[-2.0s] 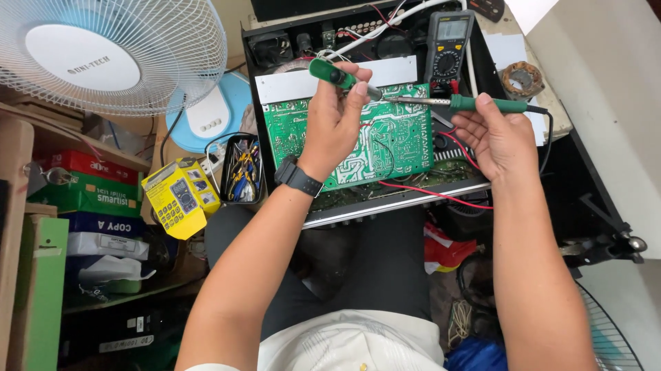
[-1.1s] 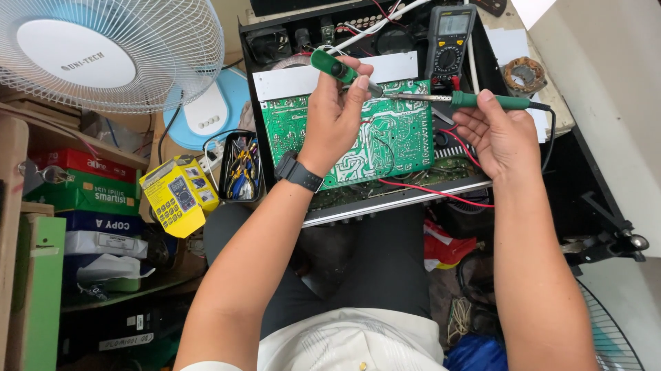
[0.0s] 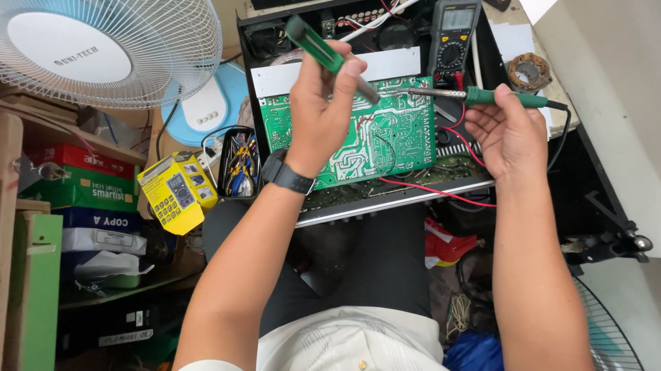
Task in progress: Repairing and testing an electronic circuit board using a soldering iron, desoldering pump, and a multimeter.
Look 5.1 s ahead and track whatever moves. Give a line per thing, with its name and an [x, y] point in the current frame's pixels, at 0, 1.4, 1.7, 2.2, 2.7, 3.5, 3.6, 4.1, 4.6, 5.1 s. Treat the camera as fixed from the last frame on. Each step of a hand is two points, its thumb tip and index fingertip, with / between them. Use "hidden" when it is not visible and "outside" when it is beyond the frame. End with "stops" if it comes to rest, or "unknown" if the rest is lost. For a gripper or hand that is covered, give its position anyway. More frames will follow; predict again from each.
green desoldering pump: [333, 60] [311, 161] [308, 161] [298, 150] [314, 81] [336, 57] [337, 58] [339, 55] [336, 49] [339, 57]
left hand: [355, 66]/[353, 55] [306, 135]/[334, 157] [304, 142]/[328, 151] [287, 127]/[321, 129] [339, 95]/[325, 54] [354, 73]/[345, 42] [356, 74]/[345, 40] [355, 67]/[349, 44] [350, 58]/[348, 38] [355, 68]/[352, 46]
right hand: [498, 87]/[481, 98] [492, 82]/[484, 94] [489, 83]/[480, 96] stops

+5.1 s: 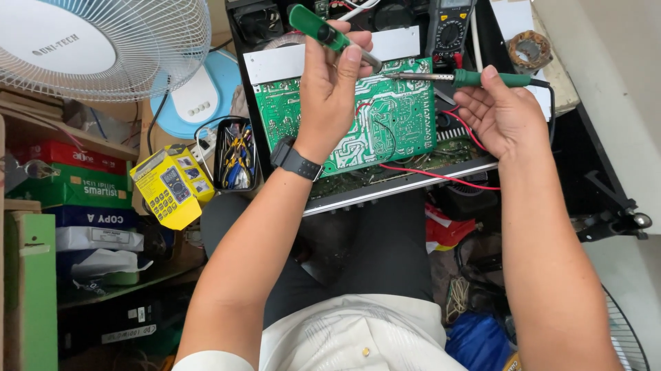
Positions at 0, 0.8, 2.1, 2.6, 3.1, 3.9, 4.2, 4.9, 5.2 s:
green desoldering pump: [336, 40] [343, 44] [371, 43] [310, 31] [321, 116] [337, 121] [331, 103] [311, 88] [327, 98]
green soldering iron: [467, 78] [466, 75] [474, 74] [481, 76] [477, 75] [472, 73] [469, 72] [596, 55] [598, 63]
left hand: [353, 52]/[348, 28] [362, 56]/[358, 34] [386, 58]/[386, 43] [318, 27]/[321, 10] [287, 55]/[334, 143] [333, 86]/[355, 126] [318, 75]/[363, 97] [342, 86]/[339, 78] [358, 99]/[358, 95]
right hand: [486, 66]/[477, 80] [488, 63]/[484, 78] [495, 61]/[486, 75] [502, 64]/[487, 76] [496, 64]/[483, 77] [488, 60]/[474, 76] [489, 59]/[474, 75] [630, 55]/[626, 56] [611, 58]/[620, 59]

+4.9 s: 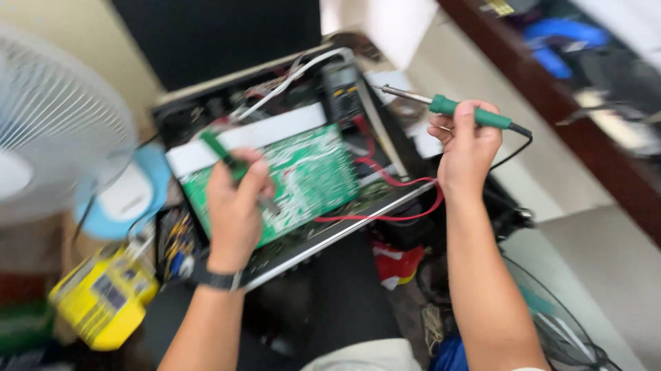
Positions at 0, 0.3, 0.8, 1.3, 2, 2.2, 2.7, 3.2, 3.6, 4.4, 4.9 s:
green desoldering pump: [238, 170] [254, 175] [261, 170] [236, 175] [277, 161] [281, 161] [255, 126] [261, 142] stops
green soldering iron: [446, 106] [453, 110] [438, 103] [426, 99] stops
metal tweezers: [353, 151] [353, 151] [353, 151] [353, 151] [343, 139] [340, 136] [333, 127] [308, 150] [311, 154] [306, 154] [305, 156]
left hand: [265, 163]/[261, 156] [280, 170]/[279, 167] [286, 171]/[287, 166] [260, 166]/[261, 160] [296, 162]/[297, 159] [296, 162]/[299, 161] [253, 141]/[250, 120] [261, 147]/[250, 124] stops
right hand: [465, 103]/[464, 104] [459, 106]/[465, 105] [430, 102]/[445, 97] [409, 119]/[440, 95] [339, 149]/[336, 145] [339, 150]/[340, 147] [334, 140]/[342, 120] [313, 158]/[319, 156] [311, 158]/[320, 159] [306, 157]/[315, 157] [305, 156]/[314, 159]

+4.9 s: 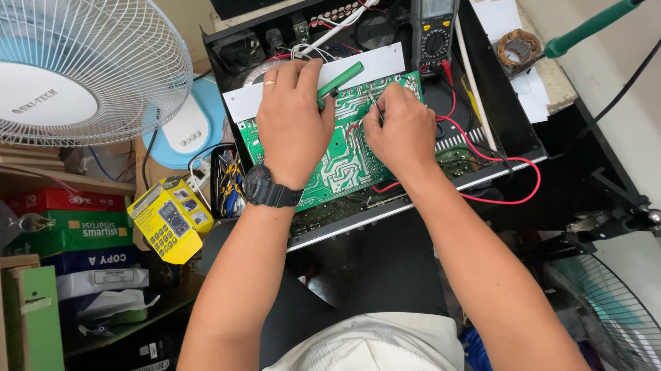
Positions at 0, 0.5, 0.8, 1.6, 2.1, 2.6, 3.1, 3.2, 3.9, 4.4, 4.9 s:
metal tweezers: [377, 108] [376, 108] [376, 107] [374, 105] [374, 105] [374, 104] [374, 104] [374, 104] [383, 96] stops
right hand: [377, 108]/[388, 113] [377, 106]/[388, 115] [377, 106]/[388, 114] [379, 108]/[389, 114] [378, 107]/[390, 113] [379, 106]/[391, 113] [380, 105]/[391, 115] [380, 105]/[391, 114] [391, 102]/[394, 98] [393, 92]/[388, 87] [392, 92]/[388, 87]

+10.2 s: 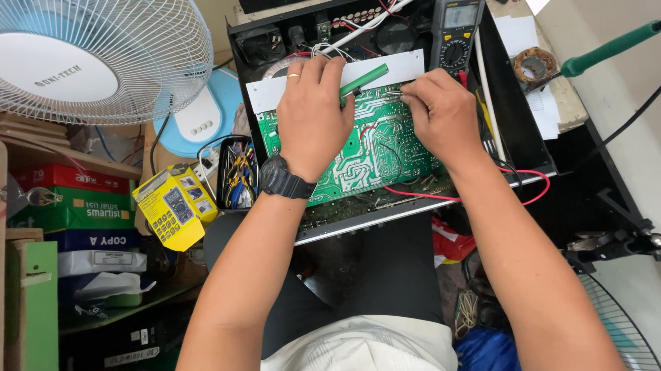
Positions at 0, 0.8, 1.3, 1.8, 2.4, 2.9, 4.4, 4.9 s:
green desoldering pump: [348, 88] [347, 88] [348, 88] [343, 81] [350, 122] [425, 104] hidden hidden
green circuit board with metal heatsink: [348, 128] [348, 128] [348, 128] [348, 128] [348, 128] [348, 128] [355, 129] [355, 93]
metal tweezers: [401, 94] [401, 94] [405, 96] [446, 60] [462, 109] hidden hidden hidden
left hand: [345, 94]/[341, 64] [345, 93]/[341, 64] [345, 94]/[341, 64] [342, 96]/[340, 58] [370, 140]/[376, 108] [459, 120]/[446, 69] [267, 78]/[246, 59] [251, 39]/[243, 44]
right hand: [408, 93]/[404, 92] [408, 94]/[406, 90] [414, 98]/[410, 96] [450, 73]/[449, 59] [470, 119]/[467, 111] [429, 142]/[431, 119] [448, 93]/[443, 82] [449, 35]/[447, 35]

